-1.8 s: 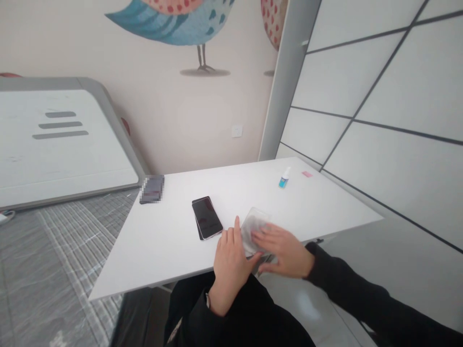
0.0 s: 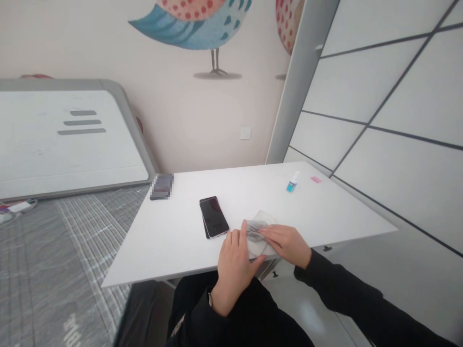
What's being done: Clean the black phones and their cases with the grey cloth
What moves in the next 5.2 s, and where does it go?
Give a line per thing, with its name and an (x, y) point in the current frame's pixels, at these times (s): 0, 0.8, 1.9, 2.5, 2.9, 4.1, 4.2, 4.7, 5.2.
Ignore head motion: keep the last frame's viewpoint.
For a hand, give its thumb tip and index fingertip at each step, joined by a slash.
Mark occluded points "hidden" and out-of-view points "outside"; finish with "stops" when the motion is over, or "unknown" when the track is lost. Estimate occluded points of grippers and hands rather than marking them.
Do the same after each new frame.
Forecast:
grey cloth: (256, 233) (279, 179) stops
clear phone case: (262, 234) (245, 231) (244, 223) (241, 226) (239, 229) (240, 241) (241, 242) (241, 239) (248, 245)
black phone with rounded corners: (214, 216) (214, 215) (240, 236) (244, 235) (242, 233) (240, 240) (241, 241) (241, 239) (249, 243)
left hand: (261, 252)/(245, 222) (224, 235)/(226, 217) (238, 256)/(253, 241) (258, 261)/(259, 244) (250, 257)/(255, 241) (244, 272)/(257, 251) (245, 272)/(258, 249) (222, 256)/(218, 239) (234, 263)/(241, 280)
right hand: (268, 230)/(257, 226) (253, 258)/(249, 243) (249, 250)/(251, 230) (256, 218)/(249, 205) (250, 215)/(242, 212) (247, 216)/(240, 217) (247, 215)/(240, 217) (268, 240)/(270, 262) (257, 270)/(253, 278)

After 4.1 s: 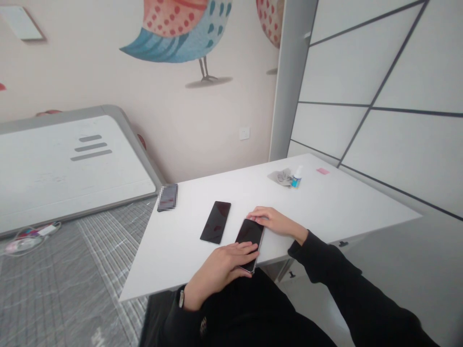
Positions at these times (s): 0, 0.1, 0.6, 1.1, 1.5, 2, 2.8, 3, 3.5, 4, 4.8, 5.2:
grey cloth: (281, 177) (281, 177) (281, 177) (281, 177) (281, 177) (281, 177) (281, 177) (281, 177) (281, 177) (280, 174) (245, 219) (248, 177)
clear phone case: (248, 245) (249, 246) (248, 243) (256, 248) (258, 251) (258, 255) (249, 228) (243, 219) (228, 218) (228, 216) hidden hidden
black phone with rounded corners: (248, 244) (249, 245) (248, 243) (256, 247) (258, 250) (257, 253) (249, 227) (242, 218) (228, 217) stops
left hand: (254, 277)/(265, 254) (255, 278)/(266, 253) (230, 263)/(226, 244) (243, 269)/(252, 286) (251, 267)/(252, 294) (248, 268)/(249, 298) (219, 244)/(221, 230) (225, 245)/(225, 231) (221, 239)/(219, 221) (221, 234)/(223, 221) (234, 204)/(228, 221) (241, 177)/(241, 182)
right hand: (253, 219)/(246, 221) (253, 218)/(246, 220) (275, 243)/(280, 264) (266, 275)/(265, 283) (268, 278)/(267, 285) (267, 281)/(265, 289) (263, 239)/(272, 251) (260, 229)/(258, 230) (240, 222)/(238, 213) (266, 182)/(267, 179) (256, 208)/(254, 208) (268, 170)/(261, 172)

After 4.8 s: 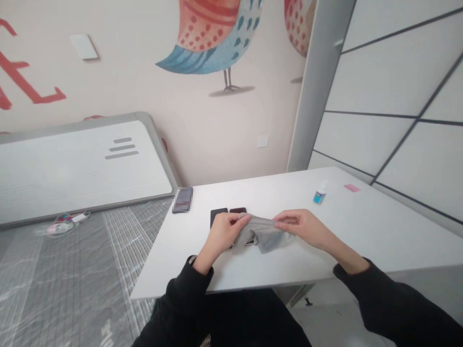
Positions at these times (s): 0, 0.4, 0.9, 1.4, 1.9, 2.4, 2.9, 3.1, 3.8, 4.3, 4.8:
grey cloth: (260, 232) (266, 187) (280, 230) (271, 222) stops
black phone with square corners: (218, 216) (218, 216) (218, 216) (218, 216) (218, 216) (218, 216) (218, 216) (218, 216) (218, 216) (218, 216) (214, 235)
small blue and white spray bottle: (320, 194) (320, 194) (320, 194) (320, 194) (317, 191) (300, 204) (292, 212) (289, 213) (332, 181) (330, 186) (330, 186)
left hand: (249, 214)/(241, 232) (258, 187)/(258, 192) (275, 236)/(270, 214) (267, 233)/(261, 209) (227, 203)/(227, 195) (218, 200)/(217, 192) (219, 201)/(218, 193) (219, 201)/(218, 193) (221, 203)/(223, 198) (222, 203)/(223, 197) (233, 213)/(232, 204)
right hand: (272, 221)/(270, 220) (288, 181)/(280, 183) (282, 225)/(278, 211) (276, 212)/(276, 204) (310, 189)/(313, 186) (289, 208)/(284, 187) (285, 218)/(275, 209) (284, 219)/(274, 210) (321, 182)/(322, 177) (296, 207)/(291, 195) (270, 211)/(271, 204)

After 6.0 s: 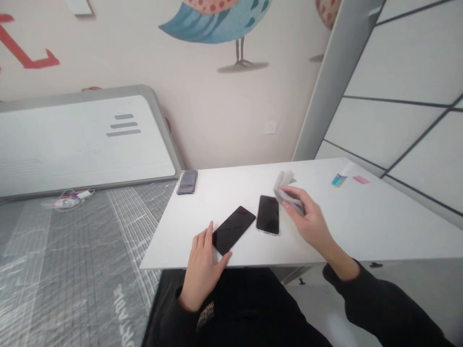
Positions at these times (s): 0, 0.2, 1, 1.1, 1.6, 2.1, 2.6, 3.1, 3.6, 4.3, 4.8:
grey cloth: (287, 191) (233, 231) (240, 222) (235, 218) (240, 226) (224, 247) (217, 231) (235, 214) (230, 238) (225, 242) (220, 230)
black phone with square corners: (233, 229) (227, 238) (226, 238) (225, 239) (226, 239) (238, 225) (237, 222) (226, 237) (238, 221) (238, 220) (241, 217)
left hand: (226, 250)/(215, 221) (224, 255)/(210, 227) stops
right hand: (280, 204)/(278, 190) (223, 269)/(220, 234) (240, 246)/(239, 218) (231, 244)/(234, 214) (240, 246)/(238, 218) (223, 289)/(222, 242) (207, 273)/(212, 230) (227, 234)/(237, 209) (229, 270)/(230, 235) (225, 284)/(224, 242) (209, 257)/(216, 224)

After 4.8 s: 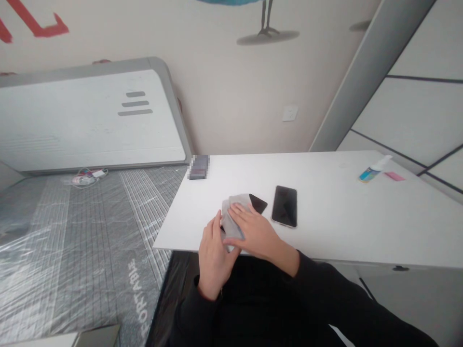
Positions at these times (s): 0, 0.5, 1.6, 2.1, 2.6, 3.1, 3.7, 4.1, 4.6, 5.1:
grey cloth: (234, 217) (253, 211) (249, 200) (240, 232) (246, 205) (247, 226) (233, 222) (249, 205) (249, 209) (250, 204)
black phone with square corners: (255, 205) (238, 224) (238, 223) (251, 208) (236, 226) (252, 204) (250, 208) (236, 227) (235, 229) (238, 226)
right hand: (221, 243)/(228, 210) (248, 229)/(251, 206) (240, 216)/(249, 195) (242, 269)/(236, 229) (232, 225)/(240, 198) (246, 257)/(246, 221) (222, 275)/(223, 224) (243, 228)/(247, 200) (248, 231)/(243, 206) (245, 236)/(243, 206)

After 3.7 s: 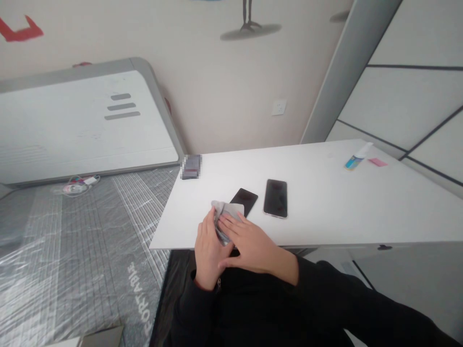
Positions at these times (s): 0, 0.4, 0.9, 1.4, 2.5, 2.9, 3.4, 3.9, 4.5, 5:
grey cloth: (226, 218) (242, 200) (241, 204) (242, 200) (243, 204) (242, 204) (230, 221) (234, 201) (233, 220) (233, 218)
black phone with square corners: (242, 203) (230, 222) (229, 224) (231, 221) (229, 222) (229, 224) (243, 205) (230, 223) (245, 197) (246, 198)
right hand: (217, 268)/(217, 220) (237, 223)/(240, 195) (241, 225)/(236, 201) (239, 231)/(236, 202) (245, 233)/(238, 210) (238, 243)/(234, 208) (230, 253)/(221, 219) (233, 230)/(230, 205) (236, 251)/(230, 213) (231, 255)/(224, 212)

